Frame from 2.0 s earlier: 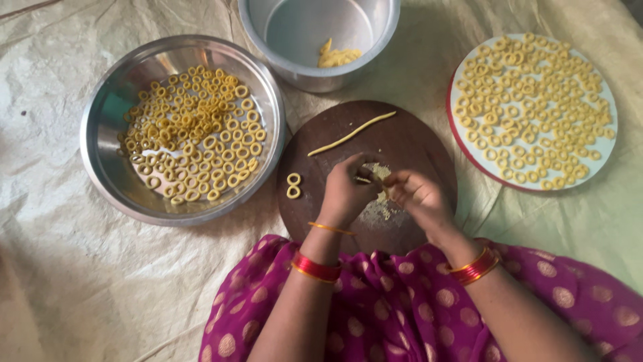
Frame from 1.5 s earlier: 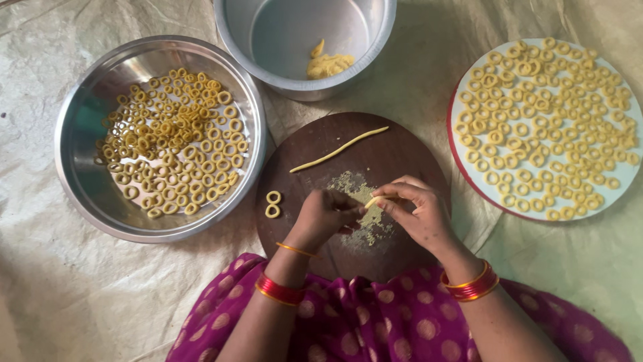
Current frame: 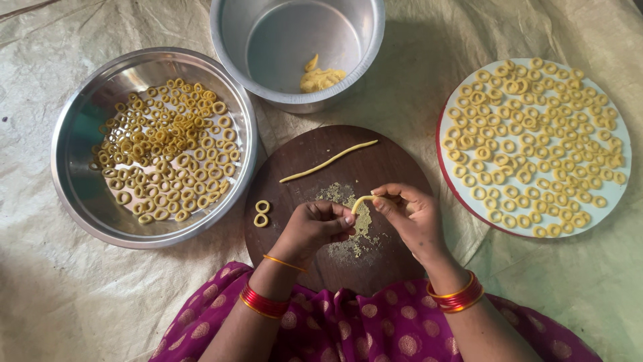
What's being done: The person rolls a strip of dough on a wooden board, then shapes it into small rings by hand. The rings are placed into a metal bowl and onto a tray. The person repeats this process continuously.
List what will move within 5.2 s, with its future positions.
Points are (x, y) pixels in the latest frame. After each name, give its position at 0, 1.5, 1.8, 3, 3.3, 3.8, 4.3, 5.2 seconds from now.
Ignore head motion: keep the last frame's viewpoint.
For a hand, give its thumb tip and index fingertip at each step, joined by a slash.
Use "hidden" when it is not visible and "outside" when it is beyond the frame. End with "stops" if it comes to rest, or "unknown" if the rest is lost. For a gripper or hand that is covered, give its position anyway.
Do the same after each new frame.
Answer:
short dough strip: (364, 199) (365, 211) stops
right hand: (377, 204)/(376, 192) (366, 215)/(362, 206) (367, 214)/(363, 205) (373, 207)/(364, 206) (370, 210)/(364, 205) (368, 214)/(364, 205) (368, 214)/(364, 205) (372, 210)/(368, 202)

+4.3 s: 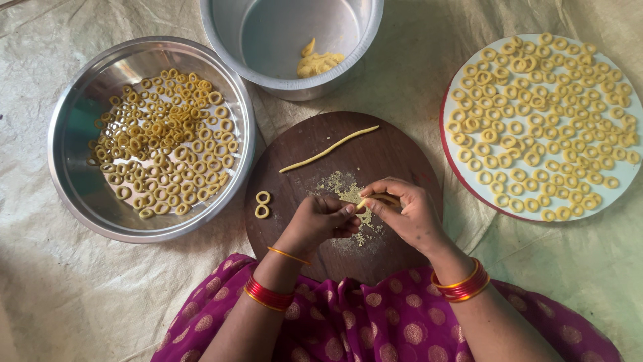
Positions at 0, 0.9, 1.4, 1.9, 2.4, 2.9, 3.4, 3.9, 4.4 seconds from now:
left hand: (351, 206)/(358, 212) (356, 211)/(360, 214) (359, 214)/(360, 212) (355, 208)/(359, 209) (349, 204)/(352, 194) (355, 202)/(350, 190) (356, 201)/(357, 190) (357, 200)/(359, 188) (349, 196)/(350, 190)
right hand: (368, 203)/(365, 194) (373, 198)/(369, 191) (373, 199)/(369, 189) (378, 196)/(372, 178) (371, 202)/(365, 187) (364, 204)/(359, 198) (367, 200)/(361, 196) (367, 200)/(360, 197) (379, 191)/(373, 195)

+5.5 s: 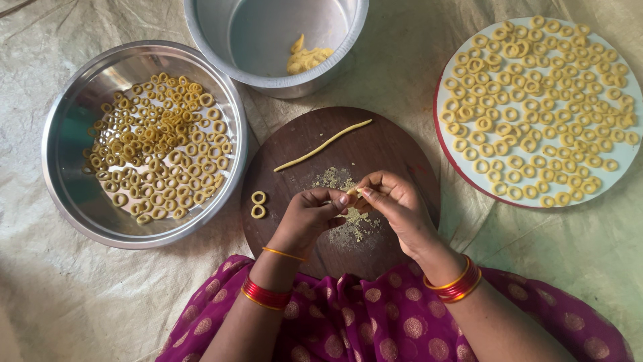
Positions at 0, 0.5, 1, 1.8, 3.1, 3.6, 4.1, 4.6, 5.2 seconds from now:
small dough ring: (353, 192) (349, 198) (350, 195) (275, 190) stops
left hand: (343, 198)/(349, 201) (339, 190)/(351, 200) (345, 200)/(346, 200) (266, 193)/(273, 188) (341, 198)/(345, 192) (354, 219)/(353, 216) (354, 221)/(351, 219) (356, 224)/(349, 219) (363, 217)/(356, 188)
right hand: (367, 189)/(360, 189) (362, 192)/(356, 190) (361, 192)/(355, 190) (370, 185)/(364, 183) (363, 203)/(360, 183) stops

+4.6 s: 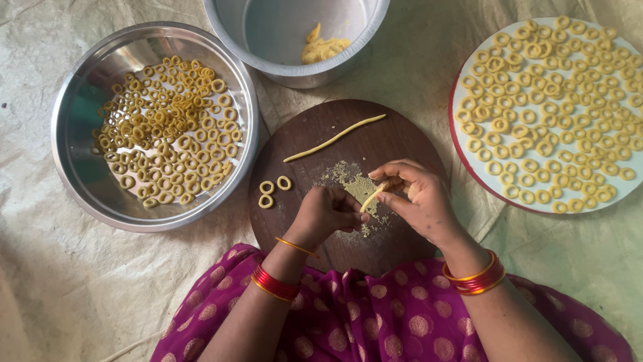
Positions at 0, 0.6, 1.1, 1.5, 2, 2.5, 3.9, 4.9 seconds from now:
short dough strip: (373, 196) (376, 191) (370, 190) (369, 193) (371, 197) (369, 198) (363, 181) (367, 187)
left hand: (364, 218)/(357, 213) (372, 211)/(367, 182) (366, 200)/(369, 200) (366, 201)/(371, 203) (365, 206)/(366, 208) (364, 210)/(366, 207) (354, 191)/(358, 188) (367, 202)/(365, 186)
right hand: (380, 196)/(375, 176) (377, 198)/(373, 178) (375, 198)/(367, 181) (377, 198)/(368, 182) (377, 200)/(372, 192) (377, 199)/(373, 191) (379, 189)/(376, 180) (371, 197)/(388, 156)

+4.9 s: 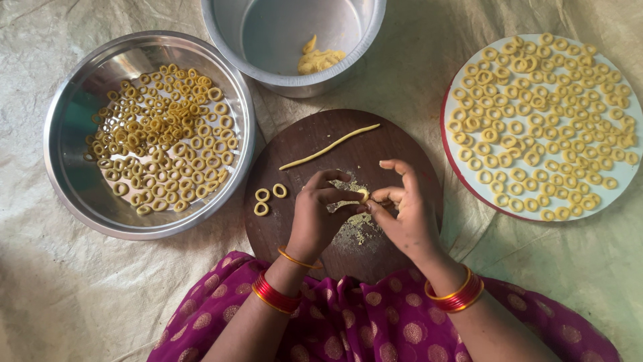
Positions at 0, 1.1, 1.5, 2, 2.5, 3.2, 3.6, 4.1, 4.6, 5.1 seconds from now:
long dough strip: (330, 147) (330, 147) (330, 147) (330, 147) (330, 147) (330, 147) (330, 147) (330, 147) (337, 143) (342, 161)
short dough strip: (364, 194) (364, 199) (359, 204) (361, 201) (362, 198) (362, 202) (315, 190) (268, 178) stops
left hand: (363, 209)/(361, 193) (357, 201)/(361, 204) (350, 193)/(359, 204) (359, 204)/(362, 200) (357, 203)/(356, 201) (348, 191)/(356, 201) (281, 176)/(278, 170) (262, 177)/(266, 172) (286, 179)/(290, 157) (294, 180)/(300, 177)
right hand: (368, 204)/(384, 164) (375, 199)/(366, 190) (370, 207)/(365, 197) (371, 205)/(368, 194) (379, 193)/(372, 190) (372, 206)/(367, 195) (382, 193)/(377, 183) (380, 196)/(372, 186) stops

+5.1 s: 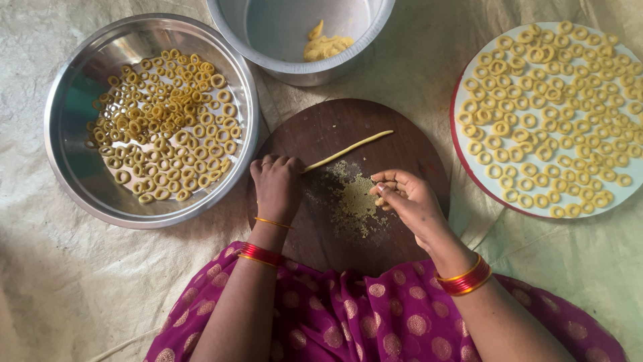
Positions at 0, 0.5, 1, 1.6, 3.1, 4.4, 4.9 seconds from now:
long dough strip: (345, 151) (365, 155) (352, 192) (365, 201) (365, 202) (376, 180) (377, 214)
left hand: (294, 171)/(300, 168) (347, 188)/(349, 182) (318, 184)/(320, 184) (307, 185)/(307, 186) (282, 154)/(278, 155) (291, 160)/(286, 158) (289, 161)/(282, 160)
right hand: (380, 187)/(374, 180) (378, 194)/(376, 167) (382, 206)/(381, 197) (378, 181)/(388, 155) (311, 225)/(310, 180) (346, 163)/(347, 124) (394, 219)/(394, 180)

